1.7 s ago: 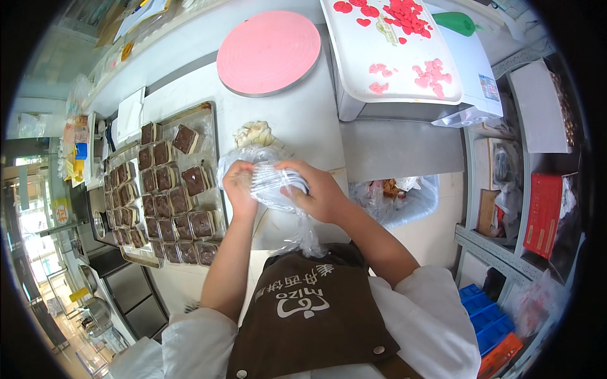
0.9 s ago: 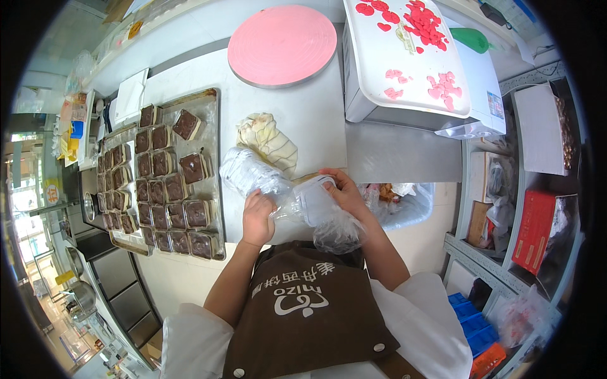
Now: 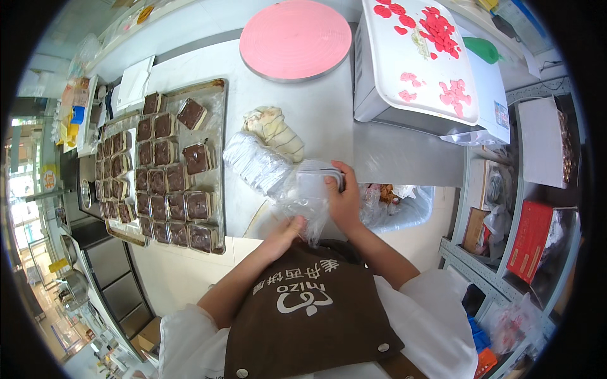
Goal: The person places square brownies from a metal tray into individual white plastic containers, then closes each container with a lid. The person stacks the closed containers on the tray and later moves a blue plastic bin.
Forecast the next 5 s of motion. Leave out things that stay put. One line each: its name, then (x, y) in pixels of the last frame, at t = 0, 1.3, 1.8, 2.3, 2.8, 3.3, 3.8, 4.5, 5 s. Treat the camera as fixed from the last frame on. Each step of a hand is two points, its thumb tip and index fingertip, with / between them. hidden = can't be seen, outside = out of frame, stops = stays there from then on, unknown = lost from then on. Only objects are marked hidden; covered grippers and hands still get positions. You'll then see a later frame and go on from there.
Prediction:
stack of white lids: (318, 185) (246, 255) (214, 299) (189, 310) (179, 305) (179, 300) (181, 305) (169, 313) (169, 313)
left hand: (308, 223)/(304, 214) (215, 273)/(237, 219) (191, 305)/(212, 256) (174, 315)/(190, 269) (155, 286)/(185, 265) (158, 300)/(188, 259) (159, 300)/(189, 265) (154, 307)/(174, 272) (155, 308)/(177, 273)
right hand: (326, 178)/(333, 165) (246, 228)/(237, 220) (222, 298)/(203, 288) (212, 334)/(180, 311) (187, 317)/(168, 302) (192, 316)/(173, 293) (201, 322)/(171, 305) (185, 330)/(152, 309) (184, 331)/(154, 307)

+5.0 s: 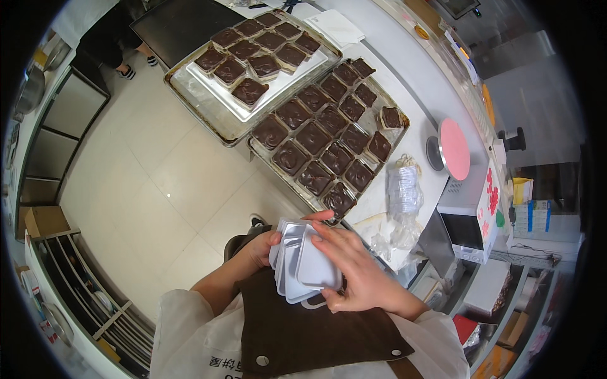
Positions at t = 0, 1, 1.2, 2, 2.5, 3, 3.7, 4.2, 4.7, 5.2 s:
stack of white lids: (300, 259) (303, 264) (304, 263) (301, 263) (301, 268) (307, 275) (305, 282) (301, 274) (309, 278) (312, 281)
white square lid: hidden hidden hidden (336, 264) (371, 244) (339, 186) (311, 177) (317, 177) stops
white square lid: hidden hidden hidden hidden hidden hidden hidden (329, 275) (359, 214) (333, 200)
left hand: (277, 240)/(330, 216) (283, 243)/(336, 217) (287, 243)/(334, 215) (275, 245)/(327, 219) (270, 248)/(329, 225) (254, 253)/(333, 232) (253, 264)/(327, 240) (263, 258)/(328, 234) (263, 258)/(334, 243) (262, 263)/(334, 246)
right hand: (326, 292)/(311, 240) (330, 286)/(296, 263) (331, 278)/(297, 256) (331, 308)/(328, 240) (396, 280)/(357, 208) (327, 203)/(343, 169) (297, 198)/(308, 166) (325, 313)/(326, 250) (345, 237)/(364, 197) (323, 213)/(335, 187)

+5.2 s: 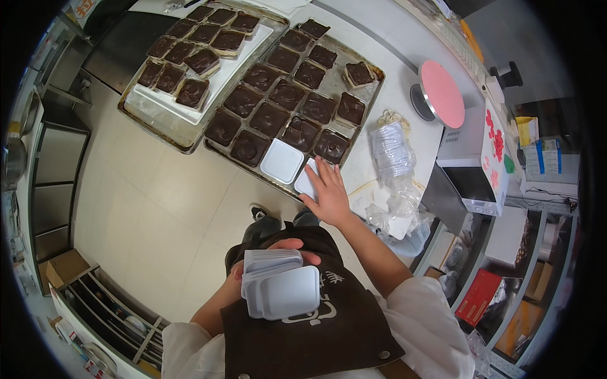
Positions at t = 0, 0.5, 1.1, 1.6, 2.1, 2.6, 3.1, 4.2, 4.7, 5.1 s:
stack of white lids: (279, 284) (280, 278) (273, 259) (293, 238) (307, 228) (309, 208) (306, 220) (315, 233) (313, 234) (310, 232)
white square lid: hidden hidden (295, 265) (337, 150) (326, 146) (334, 143) stops
left hand: (223, 273)/(301, 241) (228, 262)/(305, 234) (239, 241)/(309, 210) (247, 218)/(309, 189) (258, 213)/(316, 180) (274, 193)/(305, 157) (268, 215)/(308, 162) (279, 224)/(323, 169) (280, 225)/(319, 166) (272, 223)/(316, 162)
right hand: (303, 196)/(309, 166) (306, 187)/(315, 155) (304, 297)/(282, 253) (335, 171)/(332, 144) (322, 165)/(318, 145) (334, 238)/(300, 191) (334, 244)/(310, 198) (346, 255)/(323, 194) (326, 248)/(311, 216) (332, 249)/(345, 238)

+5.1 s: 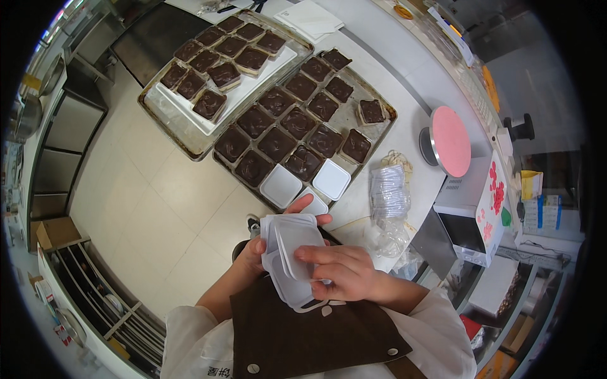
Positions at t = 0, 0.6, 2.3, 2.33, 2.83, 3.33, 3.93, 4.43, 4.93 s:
stack of white lids: (290, 261) (295, 250) (304, 265) (303, 264) (295, 260) (281, 266) (283, 273) (280, 272) (277, 273)
white square lid: (299, 251) (308, 276) (350, 147) (350, 147) (352, 158) stops
white square lid: hidden hidden (324, 250) (323, 250) (315, 246) (314, 243) (303, 160) stops
left hand: (258, 248)/(310, 197) (256, 249)/(312, 204) (245, 269)/(315, 221) (240, 269)/(313, 220) (238, 263)/(310, 213) (245, 253)/(315, 211) (235, 267)/(308, 220) (232, 265)/(305, 220) (230, 262)/(304, 222)
right hand: (307, 279)/(320, 272) (321, 290)/(336, 290) (339, 144)/(350, 125) (339, 144)/(350, 125) (347, 165)/(357, 135) (332, 262)/(318, 218) (299, 176)/(311, 151) (297, 174)/(314, 150) (302, 173)/(308, 153)

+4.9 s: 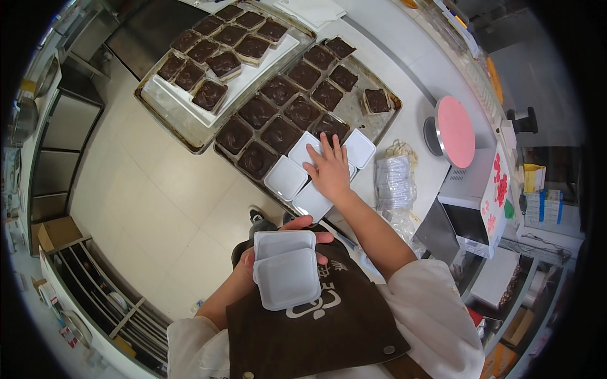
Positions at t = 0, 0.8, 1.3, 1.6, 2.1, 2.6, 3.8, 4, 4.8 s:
stack of white lids: (286, 270) (254, 255) (197, 226) (194, 216) (179, 174) (168, 174) (173, 151) (169, 152) (180, 143)
white square lid: hidden (278, 260) (253, 164) (259, 163) (257, 155) stops
white square lid: hidden hidden hidden hidden (175, 179) (191, 160) (235, 135) stops
white square lid: hidden hidden hidden hidden hidden hidden (173, 161) (179, 156) (230, 124)
left hand: (237, 260)/(312, 216) (230, 247)/(279, 202) (161, 218)/(207, 179) (158, 203)/(208, 169) (162, 153)/(209, 133) (149, 153)/(191, 137) (161, 131)/(205, 120) (158, 136)/(208, 122) (168, 131)/(202, 120)
right hand: (306, 164)/(312, 143) (278, 283)/(266, 239) (247, 184)/(251, 154) (252, 182)/(258, 154) (180, 220)/(176, 155) (188, 193)/(196, 144) (164, 196)/(164, 133) (168, 191)/(169, 132) (217, 150)/(228, 109)

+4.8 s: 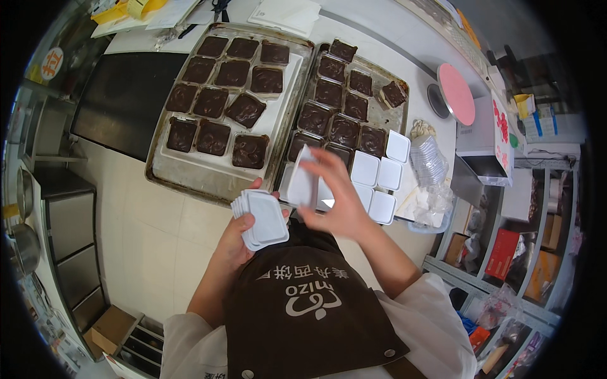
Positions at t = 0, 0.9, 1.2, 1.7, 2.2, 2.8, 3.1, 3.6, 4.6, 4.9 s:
stack of white lids: (261, 219) (261, 219) (263, 218) (289, 208) (308, 214) (281, 203) (294, 200) (339, 204) (346, 180) (353, 172)
white square lid: (303, 179) (301, 148) (300, 149) (306, 150) stops
white square lid: hidden hidden hidden (305, 203) (338, 202) (334, 161) (336, 160) (339, 156) stops
white square lid: hidden hidden hidden hidden hidden hidden hidden (365, 195) (365, 141) (374, 139)
left hand: (251, 218)/(261, 182) (249, 216)/(261, 182) (249, 214)/(262, 181) (280, 196)/(292, 172) (299, 201)/(314, 187) (270, 193)/(279, 174) (288, 190)/(293, 171) (337, 189)/(345, 180) (347, 162)/(340, 159) (355, 154)/(348, 151)
right hand: (304, 210)/(301, 168) (301, 167)/(301, 140) (300, 168)/(297, 145) (305, 238)/(290, 181) (331, 231)/(328, 178) (328, 181)/(323, 159) (327, 182)/(324, 158) (352, 231)/(352, 177) (362, 161)/(359, 136) (365, 178)/(359, 138)

